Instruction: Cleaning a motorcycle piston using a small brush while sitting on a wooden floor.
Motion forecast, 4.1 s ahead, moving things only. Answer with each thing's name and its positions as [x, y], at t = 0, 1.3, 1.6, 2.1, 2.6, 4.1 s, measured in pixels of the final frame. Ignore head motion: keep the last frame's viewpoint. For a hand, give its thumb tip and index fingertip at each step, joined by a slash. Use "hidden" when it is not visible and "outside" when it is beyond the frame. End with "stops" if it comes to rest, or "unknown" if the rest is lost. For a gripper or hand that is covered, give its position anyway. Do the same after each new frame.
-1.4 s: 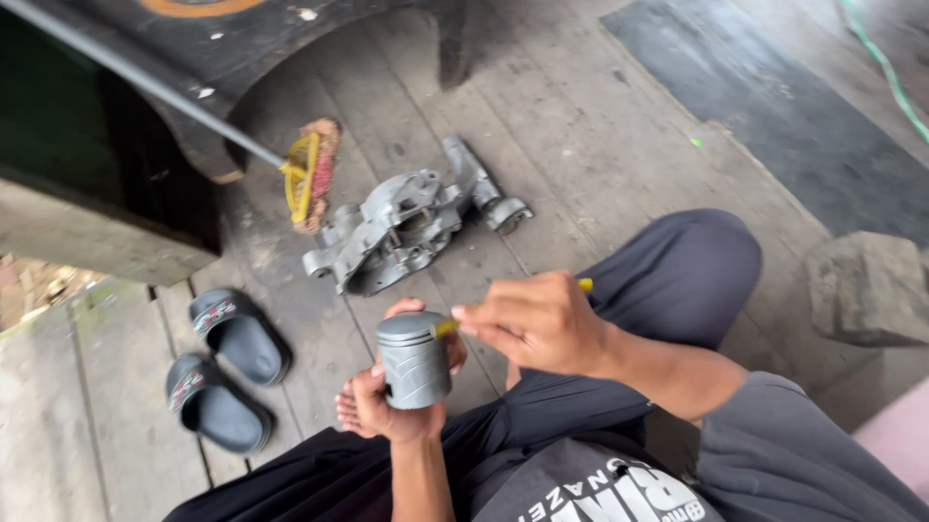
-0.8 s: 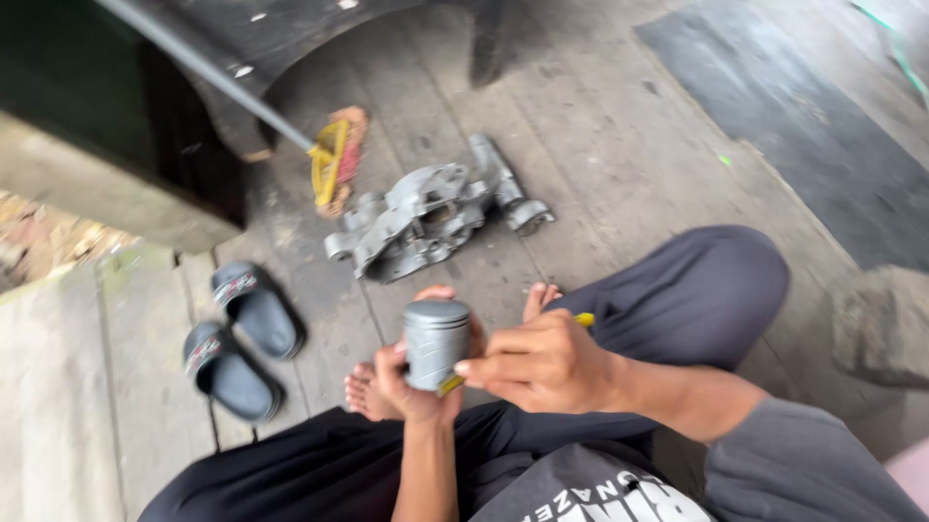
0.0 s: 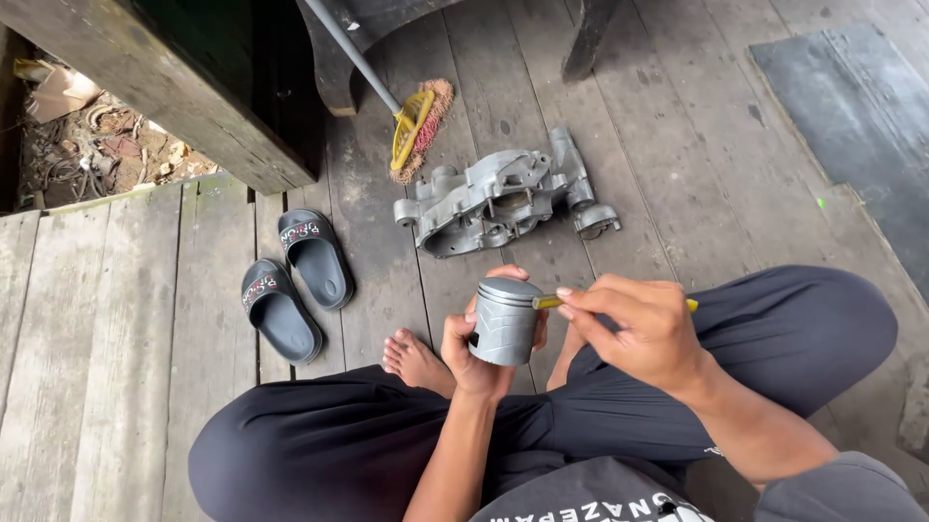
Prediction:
small yellow brush: [614, 303] [606, 320] [590, 340] [584, 348] [586, 347] [619, 318]
right hand: [567, 303]/[568, 316] [553, 316]/[555, 336] [539, 348]/[536, 356] [535, 354]/[532, 362] [536, 352]/[538, 364] [567, 319]/[560, 324]

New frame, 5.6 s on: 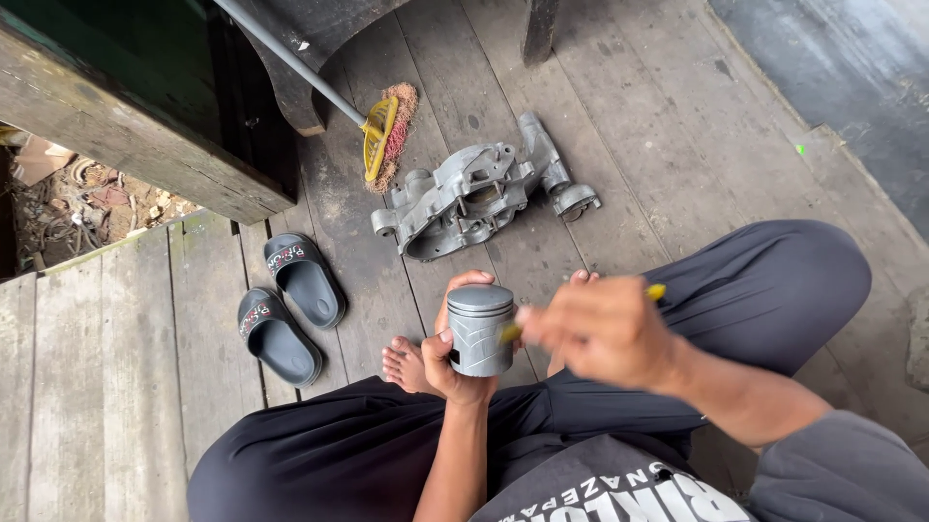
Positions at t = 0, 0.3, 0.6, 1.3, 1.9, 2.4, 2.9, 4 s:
silver motorcycle piston: [480, 329] [481, 327] [481, 320] [486, 320] [488, 320] [493, 324] [497, 323] [501, 328]
small yellow brush: [582, 313] [565, 337] [557, 344] [580, 308] [555, 346] [588, 305] [591, 309] [585, 323]
left hand: [447, 338]/[483, 276] [451, 333]/[489, 276] [446, 328]/[490, 269] [452, 326]/[492, 269] [456, 324]/[496, 271] [462, 330]/[502, 275] [465, 328]/[504, 275] [470, 330]/[508, 277]
right hand: [531, 322]/[526, 328] [519, 352]/[515, 362] [511, 352]/[509, 362] [530, 311]/[524, 323] [507, 361]/[496, 361] [537, 314]/[532, 318] [540, 316]/[529, 322] [534, 334]/[529, 338]

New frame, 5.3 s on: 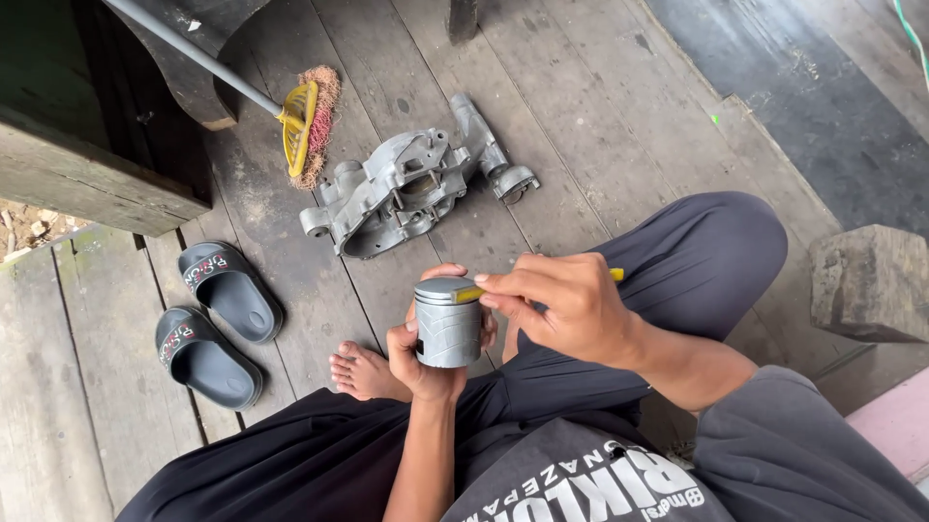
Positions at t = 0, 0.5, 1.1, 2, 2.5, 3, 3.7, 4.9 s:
small yellow brush: [539, 286] [537, 291] [524, 326] [542, 305] [538, 315] [525, 334] [517, 347] [537, 306]
right hand: [490, 293]/[480, 295] [485, 301]/[475, 300] [469, 345]/[464, 351] [486, 319]/[482, 323] [486, 324]/[477, 334] [480, 350]/[474, 344] [467, 363]/[460, 361] [485, 315]/[483, 313]

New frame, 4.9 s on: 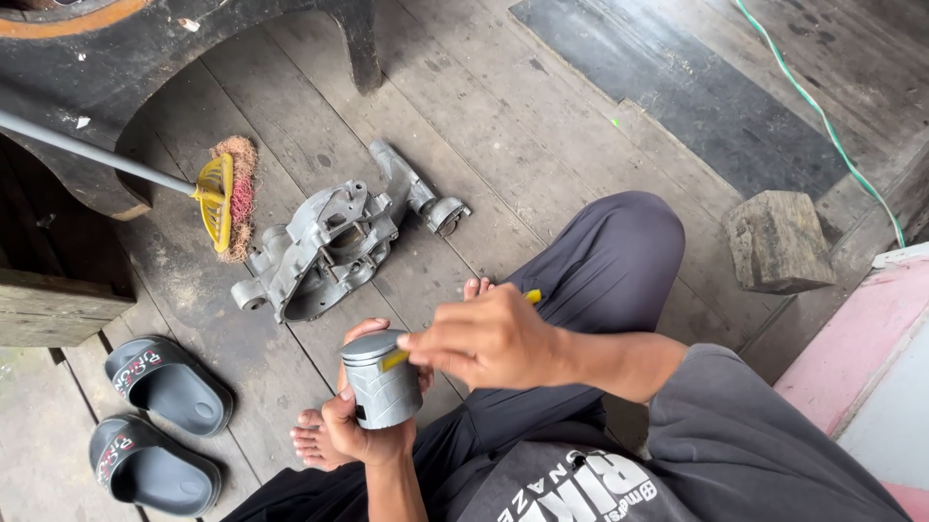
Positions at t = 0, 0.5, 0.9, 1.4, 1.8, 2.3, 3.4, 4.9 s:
small yellow brush: [460, 329] [458, 330] [446, 384] [450, 359] [456, 354] [452, 369] [465, 337] [444, 382]
right hand: [413, 350]/[410, 350] [415, 350]/[410, 347] [410, 416]/[402, 414] [407, 388]/[401, 387] [411, 376]/[408, 381] [411, 399]/[403, 395] [416, 359]/[423, 365] [410, 414]/[399, 411]

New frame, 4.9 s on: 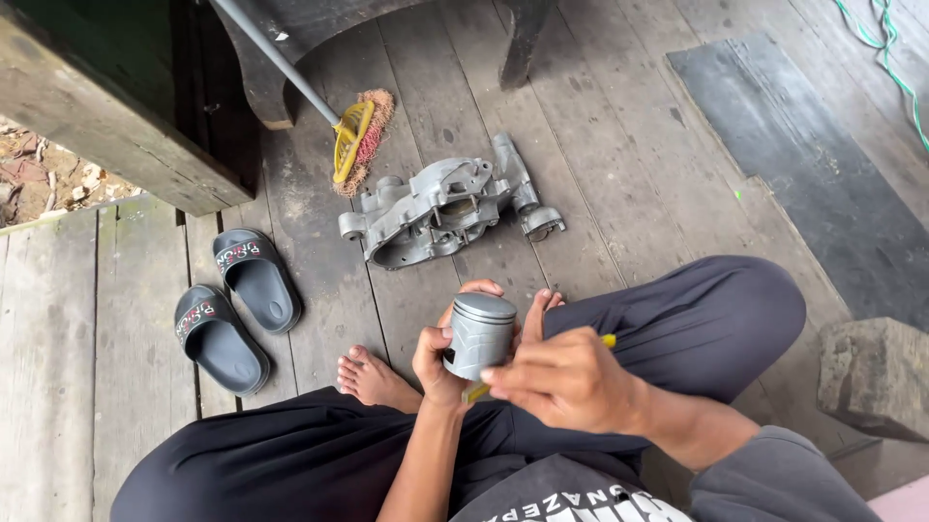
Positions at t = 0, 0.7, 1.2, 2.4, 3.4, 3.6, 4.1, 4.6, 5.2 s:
small yellow brush: [540, 368] [545, 359] [539, 371] [539, 352] [549, 345] [565, 321] [567, 325] [566, 326] [545, 352]
left hand: [448, 333]/[493, 287] [448, 332]/[494, 288] [437, 337]/[486, 284] [439, 331]/[487, 278] [445, 338]/[485, 278] [446, 343]/[483, 285] [446, 340]/[484, 284] [456, 337]/[491, 276] [468, 338]/[495, 276]
right hand: [497, 384]/[492, 377] [505, 371]/[494, 365] [493, 383]/[494, 390] [497, 357]/[494, 367] [504, 352]/[496, 361] [519, 320]/[510, 322] [523, 323]/[507, 326] [520, 321]/[523, 340] [508, 358]/[504, 366]

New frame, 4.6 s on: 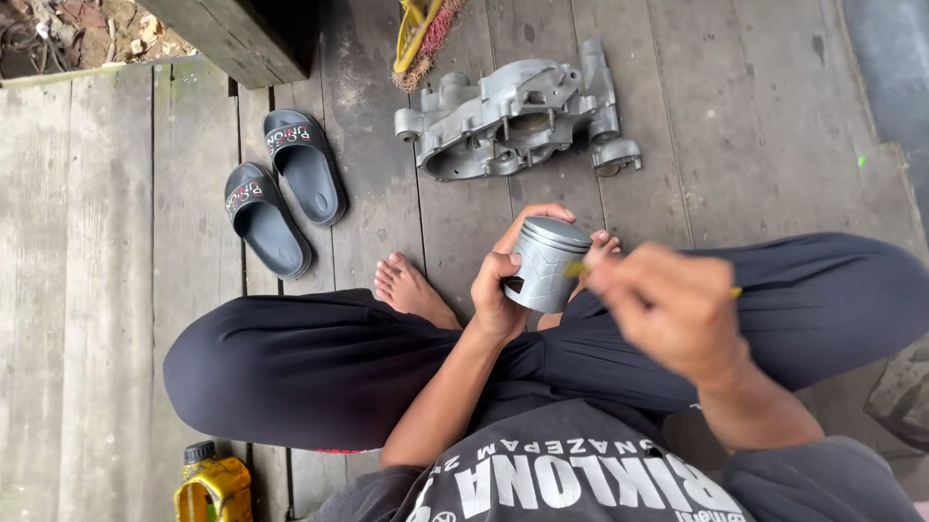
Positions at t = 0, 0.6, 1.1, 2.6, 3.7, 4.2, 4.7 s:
silver motorcycle piston: [546, 264] [551, 257] [546, 255] [480, 287] [581, 194] [549, 96] outside
small yellow brush: [652, 280] [619, 303] [614, 298] [589, 262] [664, 237] [661, 110] outside
left hand: [520, 268]/[570, 208] [532, 271]/[575, 209] [521, 268]/[563, 210] [449, 296]/[486, 231] [566, 189]/[598, 147] [523, 83]/[580, 34] outside
right hand: [598, 265]/[596, 286] [574, 301]/[568, 309] [570, 303]/[562, 292] [539, 281]/[518, 268] [621, 224]/[618, 220] [607, 94]/[600, 109] outside

